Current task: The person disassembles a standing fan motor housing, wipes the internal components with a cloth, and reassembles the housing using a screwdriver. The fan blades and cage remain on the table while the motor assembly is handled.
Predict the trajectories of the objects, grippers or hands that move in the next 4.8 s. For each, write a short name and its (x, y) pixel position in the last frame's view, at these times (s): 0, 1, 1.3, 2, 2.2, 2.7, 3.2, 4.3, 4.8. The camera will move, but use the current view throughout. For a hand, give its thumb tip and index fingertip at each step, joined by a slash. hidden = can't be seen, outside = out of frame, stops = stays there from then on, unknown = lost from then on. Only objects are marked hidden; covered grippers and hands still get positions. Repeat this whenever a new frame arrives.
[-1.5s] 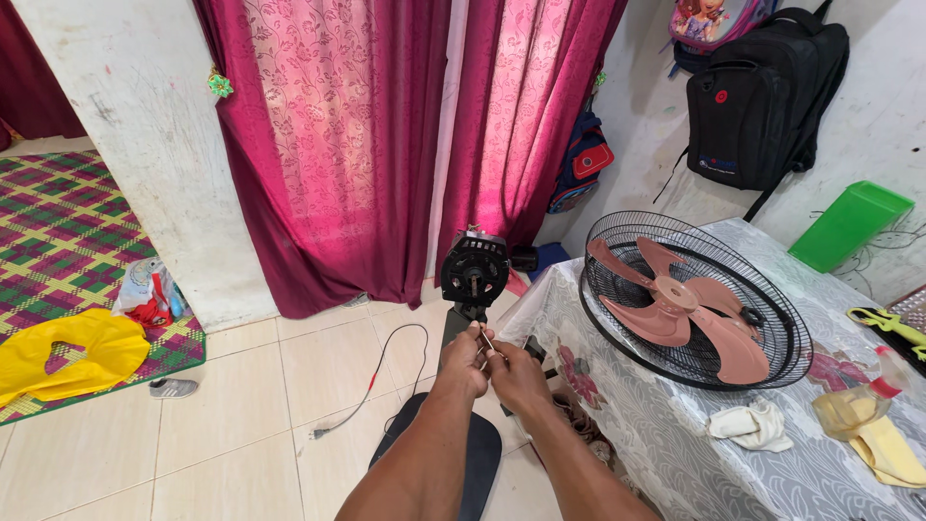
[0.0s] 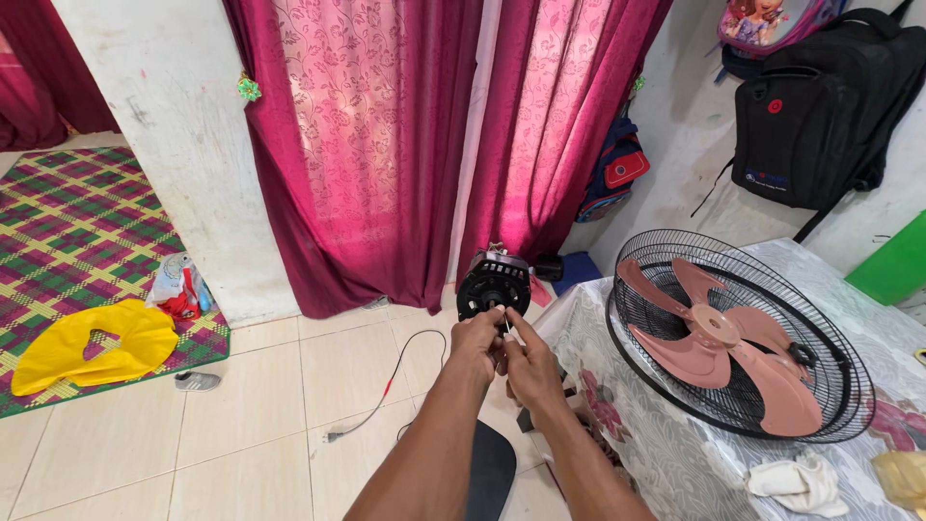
thin white cotton swab: (505, 324) (499, 310) (500, 313) (497, 306) (496, 305) (497, 306) (496, 309) (488, 310) (486, 316)
left hand: (498, 307)/(498, 322) (499, 296)/(500, 304) (503, 297)/(500, 306) (495, 293)/(491, 303) (493, 291)/(488, 303) (495, 294)/(493, 299) (490, 294)/(488, 302) (476, 294)/(470, 303) (475, 298)/(467, 305)
right hand: (509, 341)/(509, 311) (500, 319)/(493, 318) (506, 321)/(498, 314) (501, 318)/(500, 313) (500, 315)/(499, 310) (500, 314)/(499, 312) (500, 319)/(502, 313) (494, 323)/(492, 314) (495, 330)/(491, 320)

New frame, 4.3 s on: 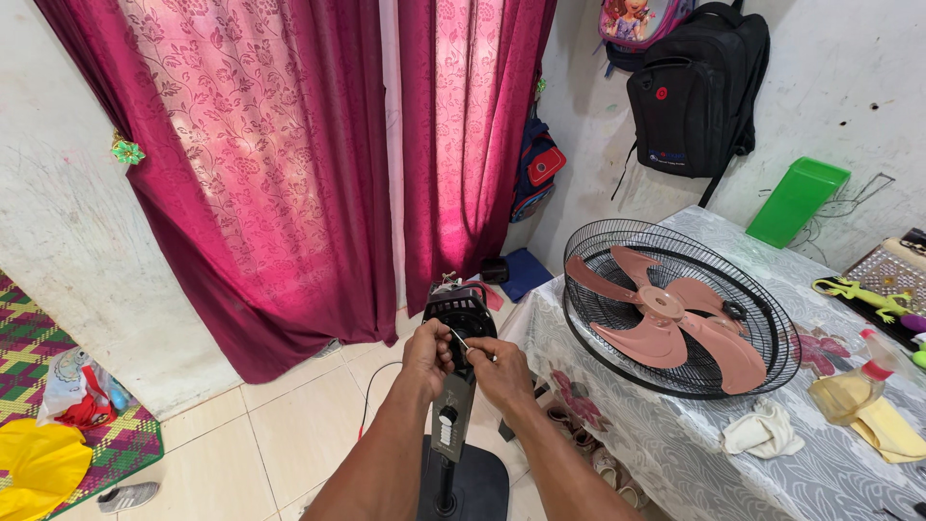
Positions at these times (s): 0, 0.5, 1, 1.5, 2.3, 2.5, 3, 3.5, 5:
left hand: (445, 326)/(441, 337) (445, 331)/(438, 341) (450, 336)/(440, 344) (455, 334)/(450, 344) (444, 332)/(429, 307) (447, 331)/(438, 313) (456, 330)/(453, 313) stops
right hand: (471, 353)/(466, 344) (474, 360)/(466, 350) (473, 362)/(461, 338) (477, 359)/(464, 336) (476, 349)/(468, 329) (476, 349)/(469, 329) (479, 345)/(474, 326) (478, 345)/(481, 343) (479, 340)/(480, 338)

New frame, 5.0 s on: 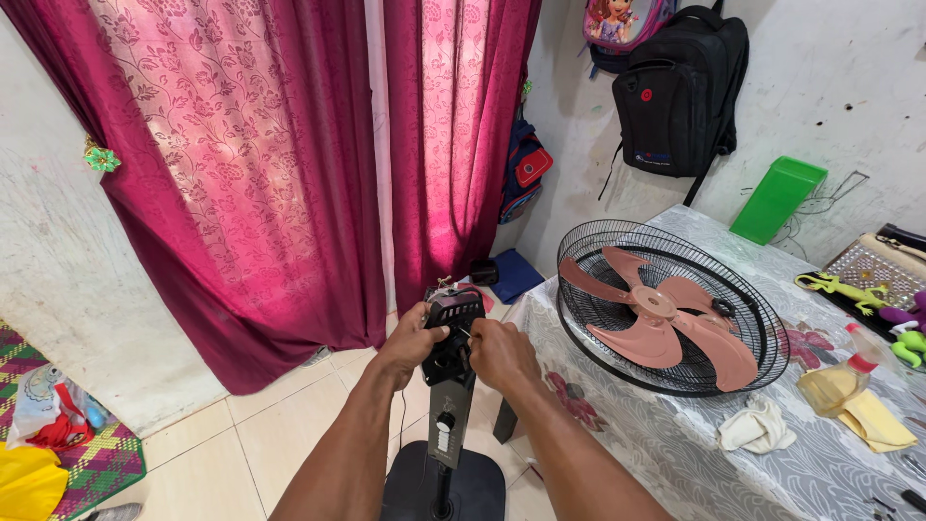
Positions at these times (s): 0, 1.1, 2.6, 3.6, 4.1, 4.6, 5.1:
black fan motor housing: (453, 329) (445, 340) (439, 339) (436, 339) (440, 339) stops
left hand: (447, 329)/(445, 315) (443, 346)/(443, 341) (441, 344)/(439, 340) (435, 345)/(434, 342) (433, 346)/(436, 338) (442, 343)/(445, 338) (439, 341)/(415, 319)
right hand: (474, 341)/(475, 339) (464, 356)/(469, 351) (465, 358)/(464, 348) (451, 351)/(452, 342) (450, 351)/(457, 348) (455, 342)/(465, 343) (454, 339)/(464, 343)

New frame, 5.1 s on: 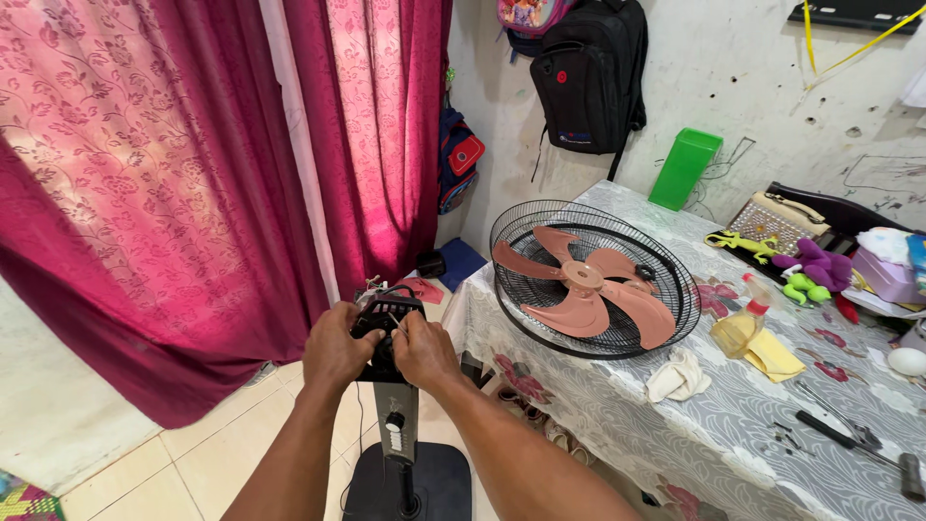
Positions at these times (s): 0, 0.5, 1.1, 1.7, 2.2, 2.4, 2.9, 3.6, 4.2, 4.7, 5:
black fan motor housing: (386, 327) (388, 320) (403, 319) (405, 332) stops
thin white cotton swab: (395, 321) (405, 322) (425, 324) (538, 359) (652, 382) (694, 400) (757, 448) (755, 451) (750, 446) (742, 451) (737, 431)
left hand: (380, 333)/(354, 314) (384, 335)/(357, 313) (412, 305)/(393, 287) (537, 352)/(532, 337) (655, 377)/(650, 369) (701, 399)/(695, 386) (753, 437)/(747, 422) stops
right hand: (396, 330)/(406, 332) (404, 330)/(412, 338) (424, 334)/(434, 336) (532, 366)/(543, 367) (652, 389)/(659, 393) (691, 406)/(698, 409) (751, 453)/(756, 455) (752, 460)/(755, 463) (749, 457)/(743, 451) (741, 459)/(740, 461) (746, 461)/(747, 461)

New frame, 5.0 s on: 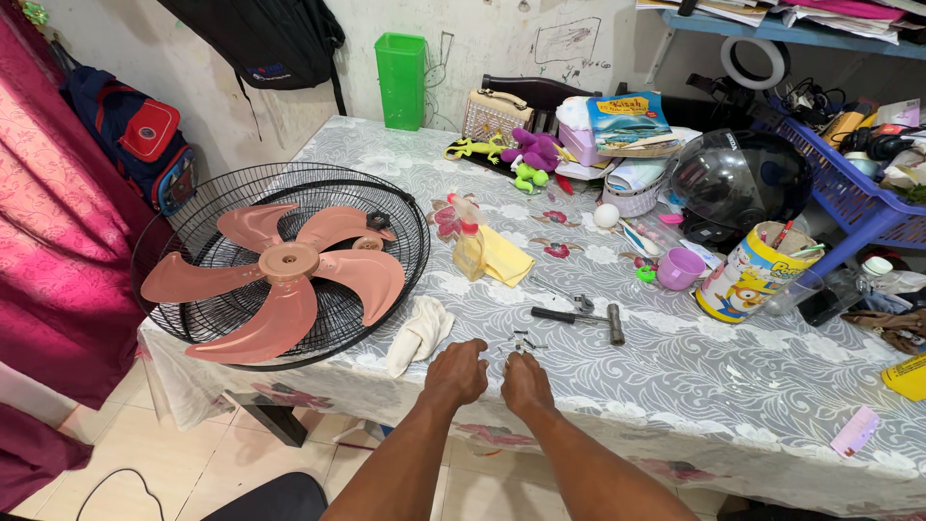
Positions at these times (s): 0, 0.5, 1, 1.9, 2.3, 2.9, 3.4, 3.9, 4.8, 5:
thin white cotton swab: (489, 353) (460, 331) (338, 364) (67, 492) (54, 504) (43, 520) outside outside (39, 518) (37, 517)
left hand: (484, 366)/(482, 350) (448, 341)/(452, 353) (313, 361)/(321, 370) (71, 462)/(85, 452) (58, 469)/(73, 461) (56, 478)/(71, 470) (42, 478)/(64, 473) (61, 468)/(79, 466) (36, 486)/(56, 477) (40, 480)/(57, 472)
right hand: (508, 372)/(510, 370) (454, 344)/(453, 345) (316, 375)/(312, 372) (79, 506)/(62, 487) (65, 516)/(55, 493) outside/(43, 508) outside/(35, 493) outside/(4, 497) outside/(13, 502) outside/(12, 496)

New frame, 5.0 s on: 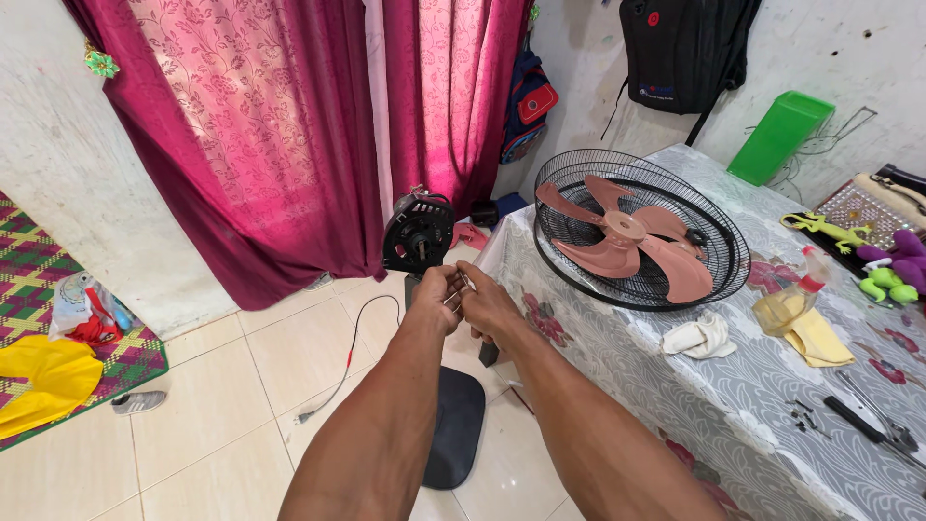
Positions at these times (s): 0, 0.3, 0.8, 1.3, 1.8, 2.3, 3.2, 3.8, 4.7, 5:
black fan motor housing: (418, 234) (418, 234) (418, 234) (425, 227) (437, 227) (428, 224) (422, 225) stops
thin white cotton swab: (467, 284) (470, 286) (467, 278) (458, 265) (448, 252) (438, 249) (433, 243) stops
left hand: (450, 268)/(456, 269) (453, 270)/(460, 273) (451, 264)/(458, 267) (423, 234)/(429, 245) (433, 224)/(412, 191) (416, 232)/(407, 203) (408, 233)/(401, 217) (412, 228)/(406, 210) (417, 230)/(418, 216) (416, 233)/(417, 218)
right hand: (470, 290)/(460, 265) (473, 292)/(463, 268) (469, 285)/(459, 262) (460, 262)/(448, 241) (456, 262)/(444, 238) (445, 261)/(438, 236) (440, 253)/(438, 234) (441, 254)/(436, 227) (437, 245)/(440, 236) (433, 247)/(440, 253)

